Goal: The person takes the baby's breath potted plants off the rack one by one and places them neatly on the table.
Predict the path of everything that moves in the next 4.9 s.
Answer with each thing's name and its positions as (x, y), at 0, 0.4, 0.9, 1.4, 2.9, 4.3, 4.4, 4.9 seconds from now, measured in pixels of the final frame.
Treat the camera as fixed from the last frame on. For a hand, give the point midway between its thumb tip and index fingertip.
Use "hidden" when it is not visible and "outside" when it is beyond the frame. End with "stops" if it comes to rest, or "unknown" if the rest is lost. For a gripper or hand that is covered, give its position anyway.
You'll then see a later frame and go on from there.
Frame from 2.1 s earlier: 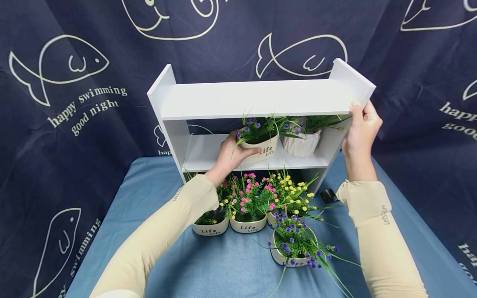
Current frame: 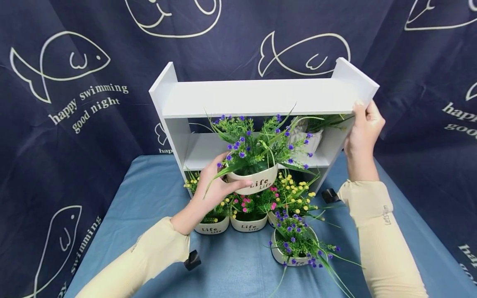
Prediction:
purple flowers in cream oval pot: (252, 164) (250, 172) (246, 186) (245, 209) (247, 251) (246, 246) stops
left hand: (245, 166) (237, 175) (233, 193) (242, 219) (242, 251) stops

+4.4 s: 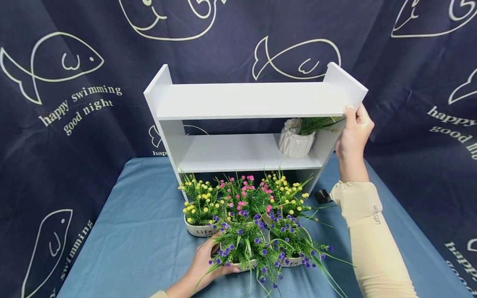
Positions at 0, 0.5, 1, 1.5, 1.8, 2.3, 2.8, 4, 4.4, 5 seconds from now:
left hand: (237, 251) (239, 252) (239, 252) (239, 249) (240, 249) (240, 250) (236, 250) (229, 224) (237, 207) (244, 181)

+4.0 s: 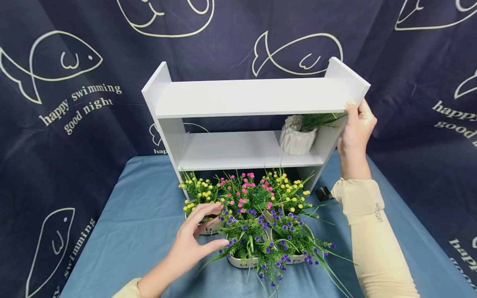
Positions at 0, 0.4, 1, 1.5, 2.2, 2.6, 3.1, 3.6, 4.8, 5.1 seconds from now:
left hand: (229, 223) (237, 206) (244, 179) (255, 157) (265, 143) (270, 134) (281, 128) (290, 126) (303, 121) (304, 119)
right hand: (352, 97) (352, 98) (352, 98) (351, 98) (351, 97) (352, 98) (352, 97) (352, 98) (359, 90) (360, 88)

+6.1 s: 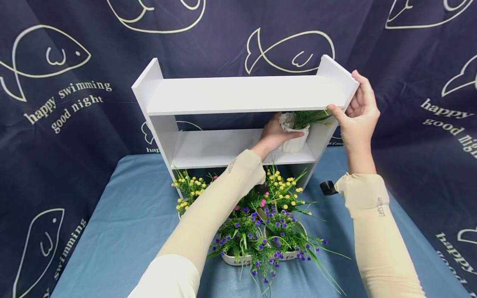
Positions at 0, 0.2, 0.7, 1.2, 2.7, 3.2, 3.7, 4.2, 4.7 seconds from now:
yellow flowers in white ribbed pot: (294, 132) (294, 132) (290, 133) (283, 138) (243, 154) (220, 162) (201, 172) (178, 180) (163, 192)
left hand: (297, 119) (297, 120) (293, 122) (286, 125) (243, 142) (214, 152) (193, 166) (175, 177) (156, 188)

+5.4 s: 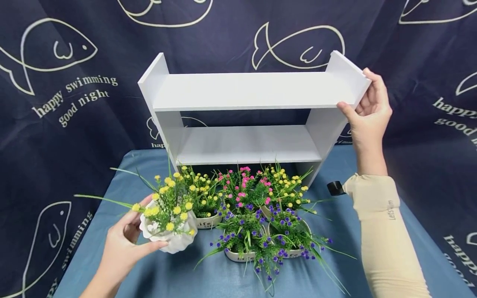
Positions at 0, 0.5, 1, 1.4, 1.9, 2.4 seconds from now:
yellow flowers in white ribbed pot: (170, 221) (181, 236) (191, 242) (198, 242) (201, 242) (206, 242)
left hand: (165, 223) (175, 235) (187, 240) (192, 239) (200, 241) (206, 240)

